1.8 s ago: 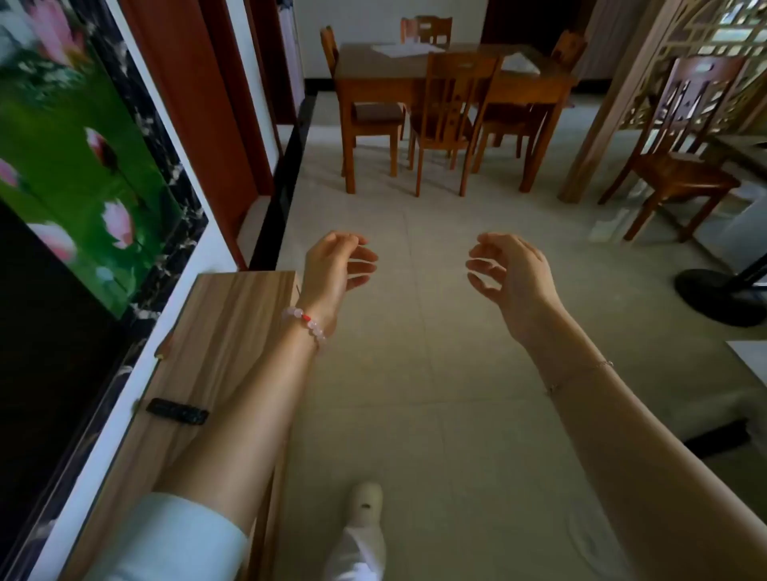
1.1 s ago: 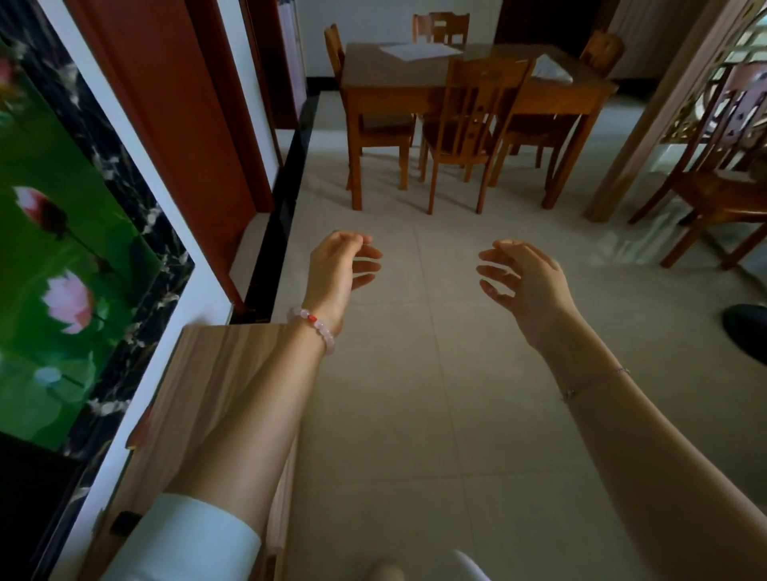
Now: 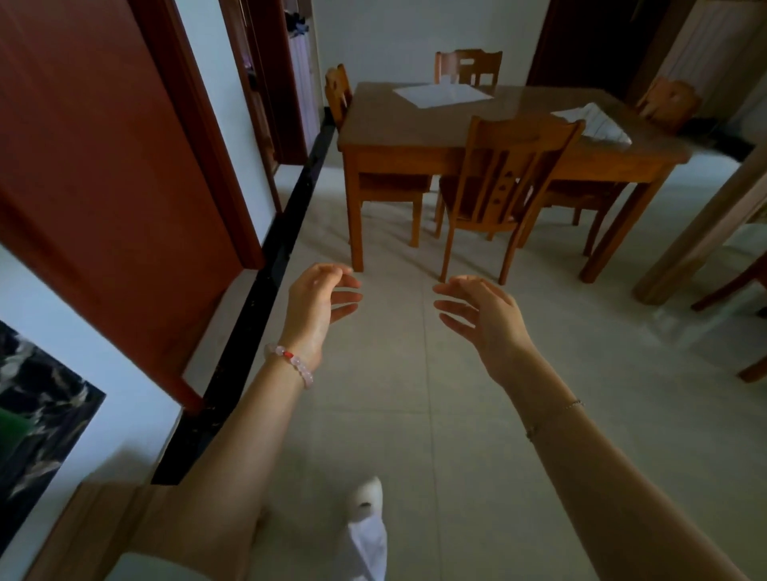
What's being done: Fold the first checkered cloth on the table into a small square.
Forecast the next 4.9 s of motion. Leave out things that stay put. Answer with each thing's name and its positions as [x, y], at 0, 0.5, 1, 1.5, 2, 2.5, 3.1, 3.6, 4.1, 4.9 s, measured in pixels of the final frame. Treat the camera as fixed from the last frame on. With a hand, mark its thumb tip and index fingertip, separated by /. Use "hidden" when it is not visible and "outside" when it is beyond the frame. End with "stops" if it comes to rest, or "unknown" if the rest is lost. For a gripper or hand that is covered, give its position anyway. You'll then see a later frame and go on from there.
left hand: [337, 269]/[352, 273] [308, 162]/[316, 161] [293, 115]/[299, 115] [281, 87]/[287, 86] [255, 59]/[260, 58] [252, 46]/[257, 45] [277, 29]/[280, 28] [299, 23]/[302, 22] [319, 20]/[321, 19] [372, 11]/[373, 10]
right hand: [460, 281]/[447, 282] [391, 166]/[380, 165] [356, 124]/[348, 125] [329, 93]/[323, 93] [298, 70]/[292, 72] [287, 51]/[281, 51] [307, 38]/[302, 37] [324, 34]/[320, 32] [340, 31]/[337, 28] [382, 23]/[380, 20]

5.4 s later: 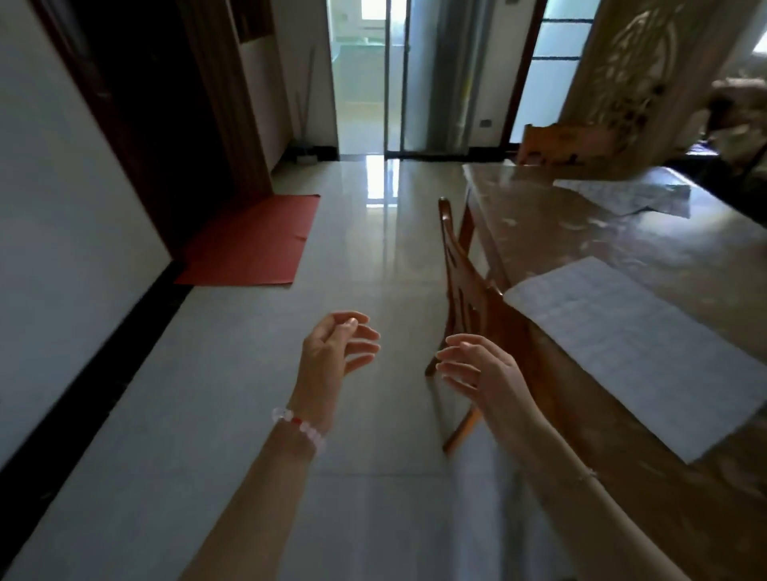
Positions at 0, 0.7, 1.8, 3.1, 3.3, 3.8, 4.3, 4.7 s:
white checkered cloth: [641, 347] [641, 347] [641, 347] [679, 389] [679, 388] stops
left hand: [354, 323]/[369, 324] [542, 250]/[555, 254] [629, 306]/[641, 308] [632, 390]/[662, 389] [630, 387]/[663, 389] [578, 390]/[614, 388] [574, 374]/[611, 383] [576, 369]/[607, 375]
right hand: [459, 345]/[444, 343] [621, 306]/[605, 297] [670, 361]/[668, 357] [674, 437]/[704, 442] [674, 435]/[703, 446] [605, 436]/[641, 432] [612, 439]/[638, 432] [641, 434]/[646, 430]

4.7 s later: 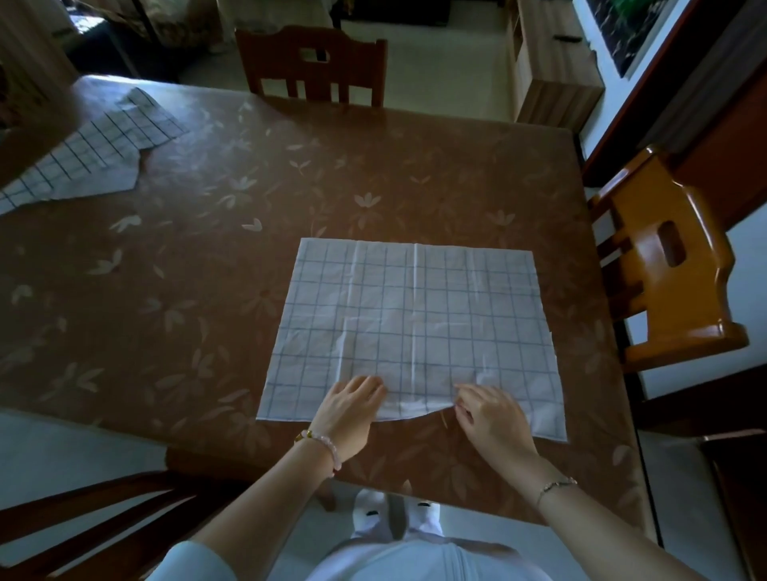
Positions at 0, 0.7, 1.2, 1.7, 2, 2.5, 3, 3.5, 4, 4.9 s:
white checkered cloth: [413, 329] [415, 320] [416, 304] [420, 279] [420, 272] [420, 273] [411, 307] [414, 318] [418, 309] [420, 294]
left hand: [362, 433]/[383, 403] [366, 373]/[365, 376] [357, 292]/[362, 289] [370, 242]/[370, 245] [375, 232]/[375, 234] [366, 243]/[366, 243] [362, 391]/[354, 391] [403, 354]/[409, 321] [375, 390]/[382, 348] [294, 297]/[294, 296]
right hand: [459, 414]/[457, 406] [465, 396]/[464, 380] [493, 302]/[487, 298] [479, 243]/[476, 246] [476, 237]/[472, 242] [482, 256]/[481, 258] [482, 367]/[482, 367] [487, 411]/[484, 405] [483, 356]/[485, 354] [539, 299]/[537, 297]

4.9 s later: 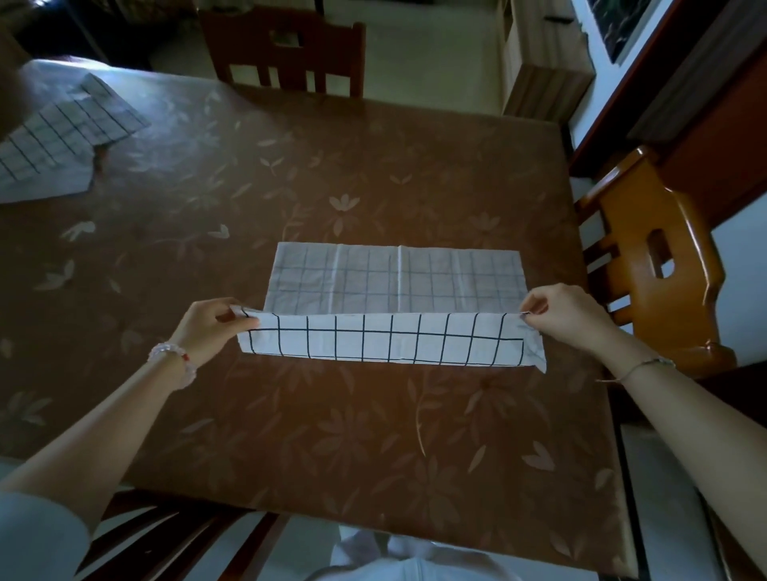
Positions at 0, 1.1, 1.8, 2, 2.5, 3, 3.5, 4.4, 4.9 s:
white checkered cloth: [395, 314] [398, 281] stops
left hand: [258, 320]/[258, 320] [275, 242]/[273, 243] [285, 238]/[279, 235] [269, 257]/[264, 248] [277, 320]/[280, 306] [283, 309]/[289, 292] [310, 259]/[309, 237] [385, 301]/[370, 266] [309, 291]/[306, 266]
right hand: [522, 318]/[520, 316] [506, 240]/[501, 239] [495, 244]/[500, 225] [434, 280]/[432, 264] [398, 318]/[398, 292] [401, 307]/[401, 290] [400, 294]/[401, 272] [399, 302]/[404, 278] [484, 308]/[490, 281]

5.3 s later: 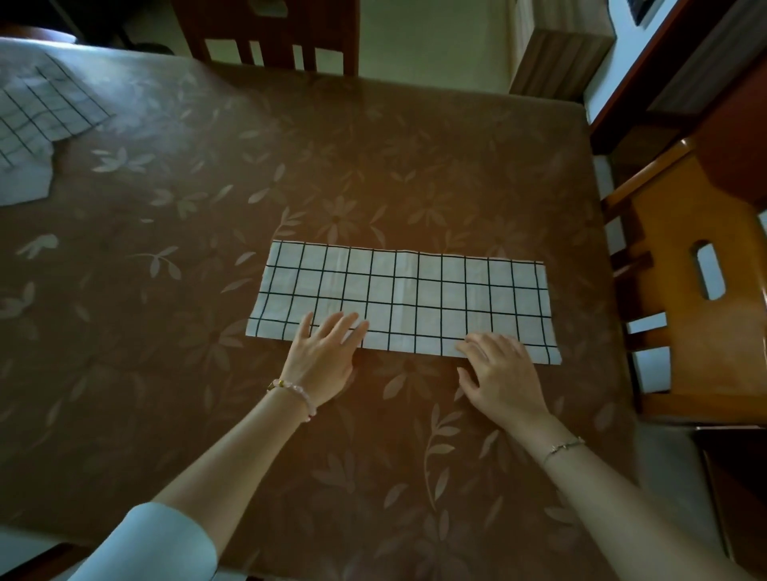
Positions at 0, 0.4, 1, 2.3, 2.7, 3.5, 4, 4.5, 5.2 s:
white checkered cloth: [405, 301] [405, 301] [407, 378] [409, 355] [408, 353] [407, 352] [407, 352] [407, 352] [399, 363]
left hand: [348, 371]/[358, 330] [303, 346]/[312, 330] [275, 464]/[298, 420] [309, 310]/[313, 313] [309, 321]/[314, 314] [410, 366]/[406, 336] [416, 375]/[400, 327] [296, 353]/[292, 315] [376, 407]/[379, 385]
right hand: [462, 372]/[461, 348] [479, 359]/[474, 347] [490, 442]/[485, 425] [485, 330]/[483, 332] [484, 334]/[483, 333] [467, 335]/[466, 318] [440, 368]/[455, 331] [500, 372]/[509, 332] [500, 371]/[506, 352]

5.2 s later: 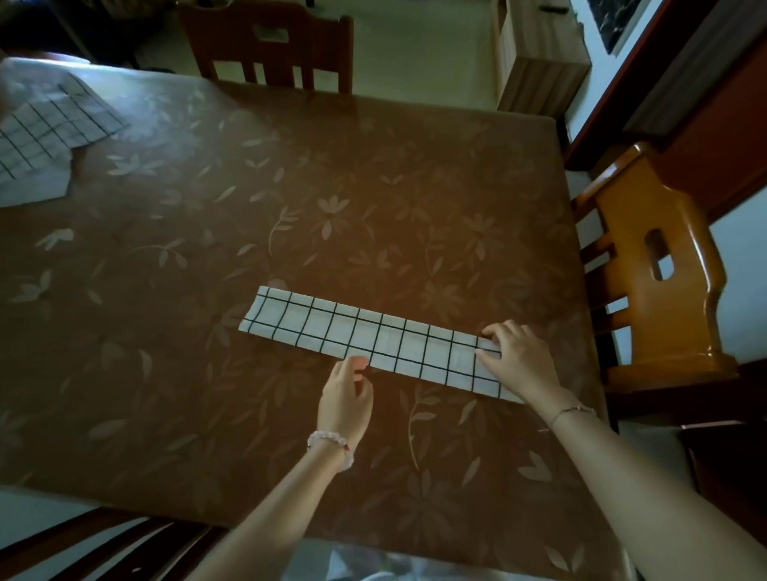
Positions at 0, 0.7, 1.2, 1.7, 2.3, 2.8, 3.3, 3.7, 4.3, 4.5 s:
white checkered cloth: [386, 341] [342, 377] [342, 377] [341, 373] [323, 342] [294, 308] [286, 313] [281, 315] [281, 319] [275, 319]
left hand: [364, 376]/[367, 358] [350, 450]/[371, 429] [372, 454]/[376, 431] [370, 440]/[374, 427] [333, 374]/[326, 391] [274, 359]/[284, 335] [252, 361]/[273, 334] [211, 322]/[212, 301] [243, 314]/[244, 299] [245, 314]/[245, 292]
right hand: [478, 346]/[484, 331] [439, 418]/[428, 407] [450, 417]/[433, 409] [470, 411]/[447, 401] [351, 347]/[352, 326] [309, 285]/[309, 283] [271, 289]/[276, 282] [268, 285]/[272, 279] [268, 288]/[273, 270] [278, 286]/[276, 261]

